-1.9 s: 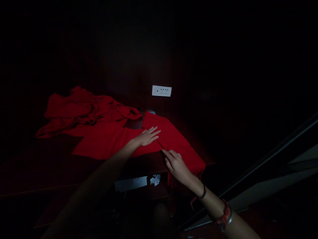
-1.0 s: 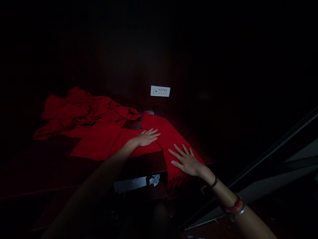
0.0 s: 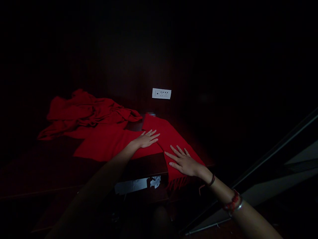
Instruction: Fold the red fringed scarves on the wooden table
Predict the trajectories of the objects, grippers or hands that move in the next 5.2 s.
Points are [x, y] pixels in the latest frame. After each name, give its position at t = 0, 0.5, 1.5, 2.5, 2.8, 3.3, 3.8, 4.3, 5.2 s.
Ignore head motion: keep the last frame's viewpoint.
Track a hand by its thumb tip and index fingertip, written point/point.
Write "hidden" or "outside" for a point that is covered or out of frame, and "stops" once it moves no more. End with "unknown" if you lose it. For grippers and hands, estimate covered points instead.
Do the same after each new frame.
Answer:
red fringed scarf: [158, 146] [158, 146] [158, 145] [155, 142] [150, 142] [163, 148] [162, 143] [161, 142] [164, 141]
right hand: [171, 165]/[166, 153] [171, 166]/[167, 151] [174, 149]/[171, 140] unknown

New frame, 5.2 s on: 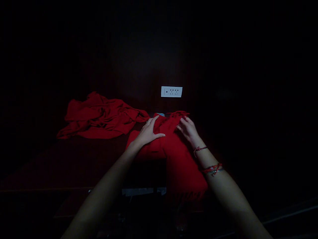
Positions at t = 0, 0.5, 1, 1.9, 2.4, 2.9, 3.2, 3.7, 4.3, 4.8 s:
red fringed scarf: [171, 146] [174, 146] [173, 146] [173, 142] [174, 142] [174, 147] [169, 149] [160, 150] stops
left hand: [164, 133]/[160, 118] [162, 138]/[165, 136] [146, 127]/[149, 122] [148, 119]/[146, 119] [150, 123]/[152, 122] [147, 136]/[149, 131] [139, 138]/[142, 135] [144, 138]/[146, 131] [145, 143]/[148, 133] [146, 145]/[149, 134]
right hand: [181, 120]/[181, 119] [189, 117]/[189, 116] unknown

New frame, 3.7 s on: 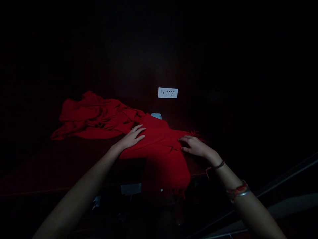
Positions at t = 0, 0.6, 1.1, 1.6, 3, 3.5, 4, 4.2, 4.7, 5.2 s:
left hand: [143, 136]/[145, 130] [145, 141]/[146, 132] [147, 143]/[148, 133] [148, 145]/[149, 135] unknown
right hand: [184, 146]/[178, 140] [187, 150]/[182, 147] [197, 152]/[192, 150] [190, 150]/[184, 148] [169, 147]/[168, 139] [176, 145]/[170, 139] [171, 138]/[166, 135] [166, 133]/[164, 131] [170, 131]/[171, 130] [168, 133]/[169, 128]

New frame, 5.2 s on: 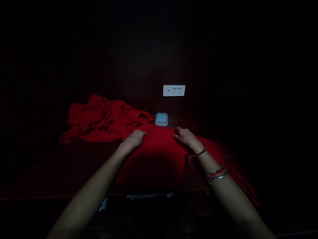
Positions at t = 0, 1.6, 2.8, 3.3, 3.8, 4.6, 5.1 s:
left hand: [141, 140]/[146, 134] [125, 105]/[120, 98] [147, 132]/[149, 131] [144, 132]/[146, 129] [154, 135]/[155, 133] [148, 138]/[151, 136] [156, 137]/[159, 134]
right hand: [174, 136]/[176, 130] [173, 138]/[174, 134] [181, 131]/[180, 125] [164, 138]/[164, 139] [166, 129]/[164, 131] [161, 137]/[158, 135] [165, 131]/[162, 131]

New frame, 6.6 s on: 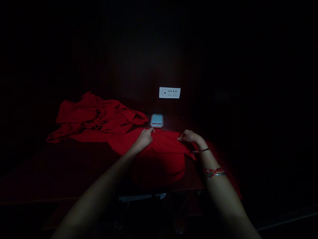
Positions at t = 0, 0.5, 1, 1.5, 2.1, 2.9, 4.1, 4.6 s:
red fringed scarf: [160, 154] [160, 154] [161, 153] [160, 153] [161, 151] [165, 149] [175, 144] [169, 139]
left hand: [149, 137]/[155, 132] [156, 138]/[155, 138] [160, 135]/[157, 130] [159, 137]/[159, 140] [147, 134]/[151, 130] [156, 136]/[158, 135] [167, 139]/[166, 131] [135, 143]/[142, 136]
right hand: [178, 140]/[179, 141] [179, 142]/[177, 140] [178, 138]/[169, 131] [168, 135]/[166, 136] [174, 134]/[173, 134] [190, 140]/[187, 138] [204, 138]/[202, 134] [198, 132]/[196, 130]

